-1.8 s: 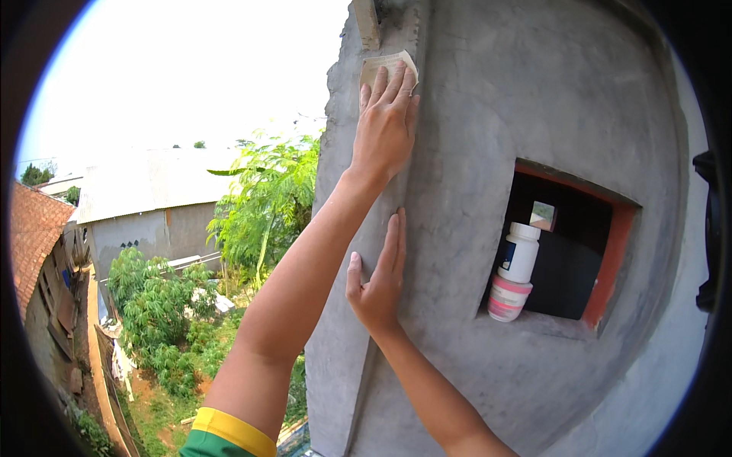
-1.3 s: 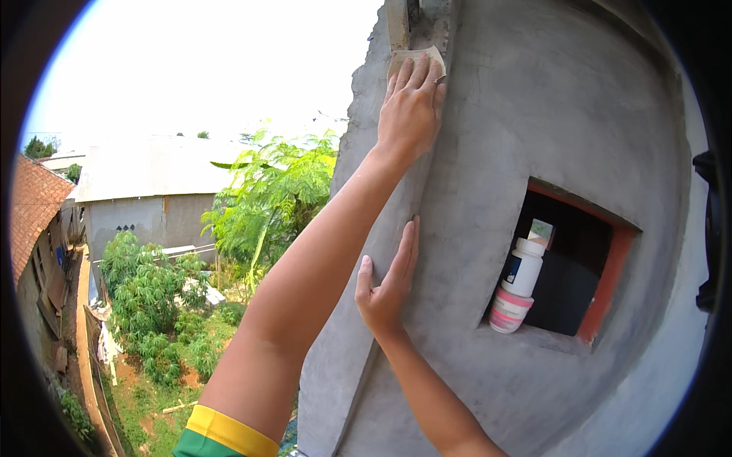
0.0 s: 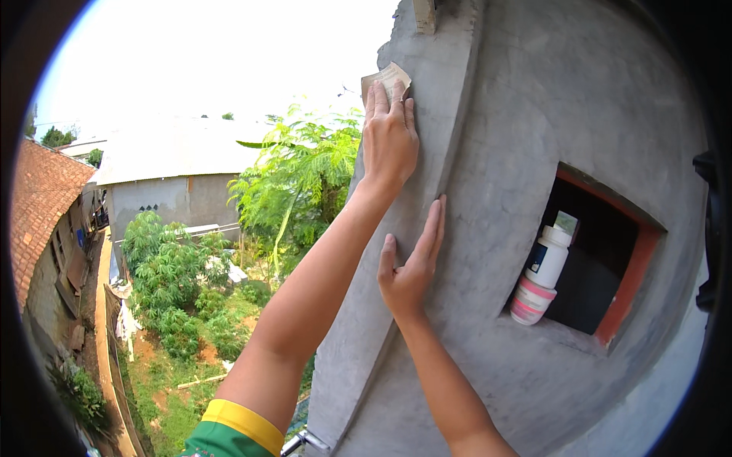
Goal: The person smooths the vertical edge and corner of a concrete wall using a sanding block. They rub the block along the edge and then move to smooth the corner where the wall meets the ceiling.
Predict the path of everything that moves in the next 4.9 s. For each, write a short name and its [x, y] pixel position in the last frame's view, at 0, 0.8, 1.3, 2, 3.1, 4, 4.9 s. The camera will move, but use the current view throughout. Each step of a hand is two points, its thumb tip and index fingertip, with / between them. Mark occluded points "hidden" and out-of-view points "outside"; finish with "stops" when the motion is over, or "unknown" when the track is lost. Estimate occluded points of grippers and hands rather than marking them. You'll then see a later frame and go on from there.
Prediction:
beige sandpaper sheet: [385, 87] [385, 94] [389, 80] [417, 68] [420, 98] [380, 140] [387, 119]
left hand: [411, 105]/[398, 83] [405, 111]/[392, 89] [412, 102]/[401, 77] [435, 82]/[426, 58] [435, 126]/[440, 93] [398, 152]/[390, 124] [404, 138]/[397, 106]

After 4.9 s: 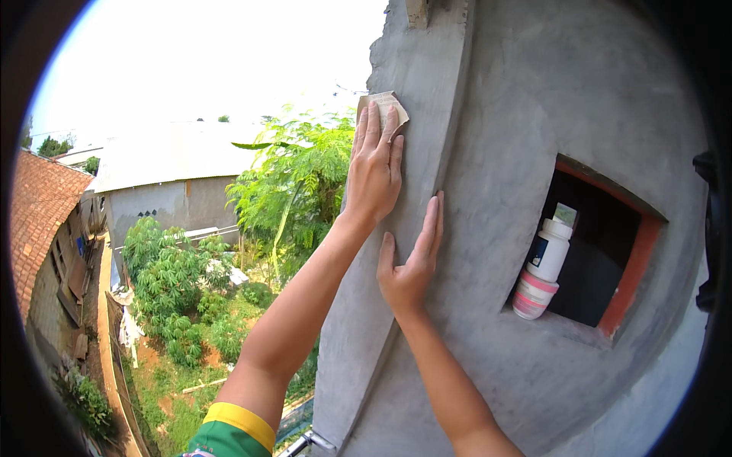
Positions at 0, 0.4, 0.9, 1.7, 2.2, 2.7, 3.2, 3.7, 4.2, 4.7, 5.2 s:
beige sandpaper sheet: [382, 115] [380, 85] [410, 115] [436, 85] [420, 108] [413, 124] [377, 128] [369, 124] [373, 111] [405, 120] [430, 132]
left hand: [399, 134]/[391, 102] [400, 112]/[395, 81] [421, 144]/[423, 109] [456, 113]/[457, 81] [441, 151]/[446, 114] [433, 153]/[434, 117] [398, 145]/[392, 115] [400, 144]/[385, 114] [396, 127]/[377, 102] [424, 141]/[421, 105] [452, 169]/[457, 129]
right hand: [395, 234]/[438, 198] [395, 235]/[437, 199] [394, 235]/[436, 200] [393, 237]/[433, 201] [392, 235]/[433, 202] [387, 234]/[438, 200] [396, 234]/[439, 198] [392, 235]/[436, 200] [381, 275]/[419, 246] stops

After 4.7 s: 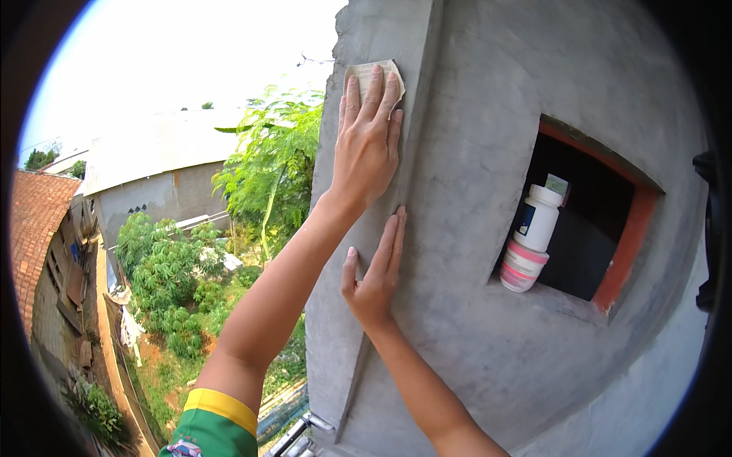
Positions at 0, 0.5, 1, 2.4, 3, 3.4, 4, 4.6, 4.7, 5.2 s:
beige sandpaper sheet: [374, 86] [400, 96] [374, 115] [380, 125] [398, 155] [351, 155] [327, 180] [359, 206] [362, 183] [391, 189]
left hand: [396, 106]/[391, 69] [426, 134]/[429, 91] [399, 136]/[389, 96] [401, 152]/[397, 111] [415, 191]/[425, 150] [374, 172]/[363, 134] [347, 194]/[336, 162] [380, 227]/[374, 187] [388, 226]/[385, 185] [411, 216]/[411, 172]
right hand: [360, 249]/[396, 217] [358, 251]/[395, 218] [360, 249]/[402, 215] [352, 251]/[393, 218] [348, 276]/[396, 242] [361, 276]/[397, 249] [357, 275]/[390, 247] [346, 274]/[381, 244] [352, 275]/[384, 244] [355, 285]/[366, 261]

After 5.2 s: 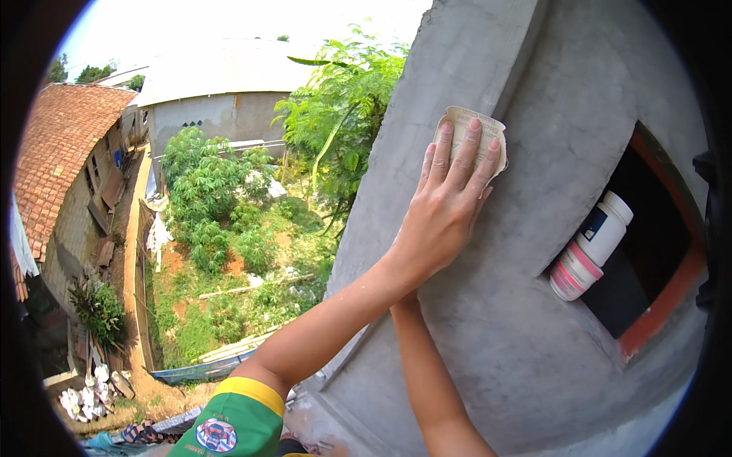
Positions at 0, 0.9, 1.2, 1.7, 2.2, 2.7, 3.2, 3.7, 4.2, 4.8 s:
beige sandpaper sheet: [470, 142] [402, 145] [381, 158] [373, 167] [374, 180] [371, 178] [374, 174] [392, 163] [424, 175] [441, 178]
left hand: [483, 178]/[497, 130] [424, 163]/[417, 120] [400, 171]/[391, 136] [390, 202]/[382, 168] [392, 193]/[378, 165] [392, 201]/[378, 170] [396, 198]/[381, 166] [410, 181]/[397, 146] [435, 220]/[443, 180] [419, 218]/[446, 196]
right hand: [398, 236]/[416, 216] [407, 229]/[454, 207] [417, 227]/[454, 205] [433, 239]/[450, 204] unknown

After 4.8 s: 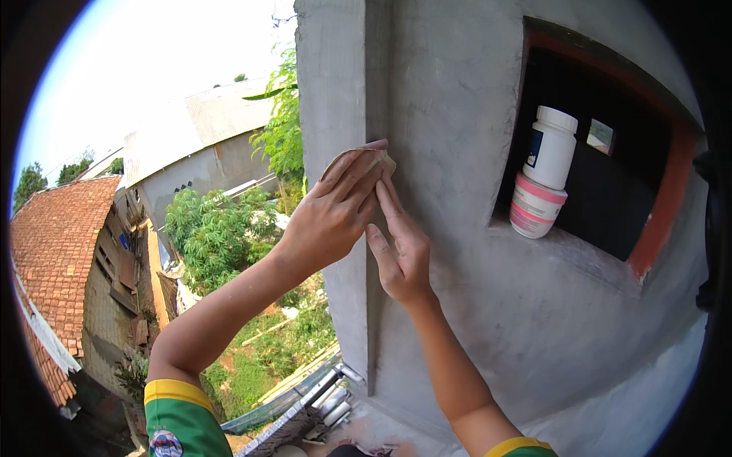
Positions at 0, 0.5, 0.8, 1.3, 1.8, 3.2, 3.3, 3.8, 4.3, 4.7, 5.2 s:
beige sandpaper sheet: [361, 167] [370, 161] [373, 166] [363, 166] [361, 166] [370, 102] [369, 87] [369, 58] [375, 14] outside outside
left hand: [359, 209]/[376, 180] [341, 262]/[325, 217] unknown
right hand: [377, 228]/[388, 183] [336, 178]/[377, 137] [355, 190]/[368, 150] [346, 193]/[362, 146] [351, 178]/[363, 134] [350, 111]/[367, 68] [349, 104]/[366, 62] [350, 71]/[370, 30] [352, 30]/outside [355, 5]/outside outside

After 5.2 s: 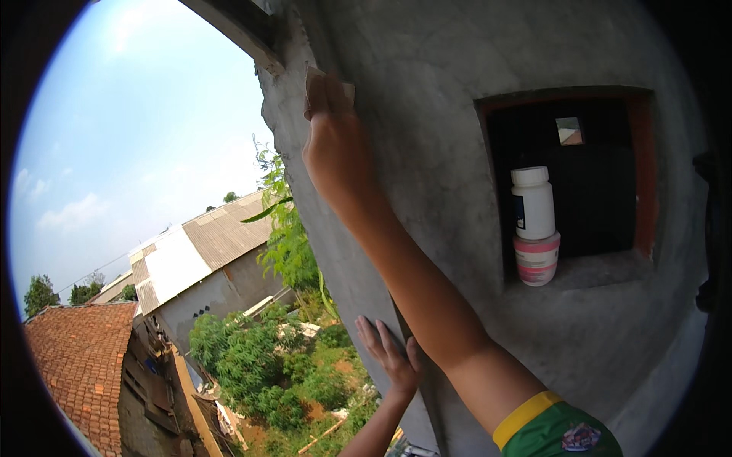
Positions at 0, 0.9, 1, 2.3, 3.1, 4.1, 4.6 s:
beige sandpaper sheet: [328, 94] [347, 132] [347, 133] [433, 381] [434, 413] [424, 409] [416, 397]
left hand: [411, 340]/[378, 319] [411, 344]/[382, 323] [412, 346]/[383, 324] [443, 432]/[426, 412] [395, 436]/[406, 425] [386, 439]/[392, 430] [383, 435]/[385, 423]
right hand: [315, 101]/[316, 81] [345, 165]/[349, 160] [348, 171]/[347, 157] [425, 394]/[423, 374] [432, 422]/[428, 404] [422, 421]/[423, 398] [410, 419]/[416, 393]

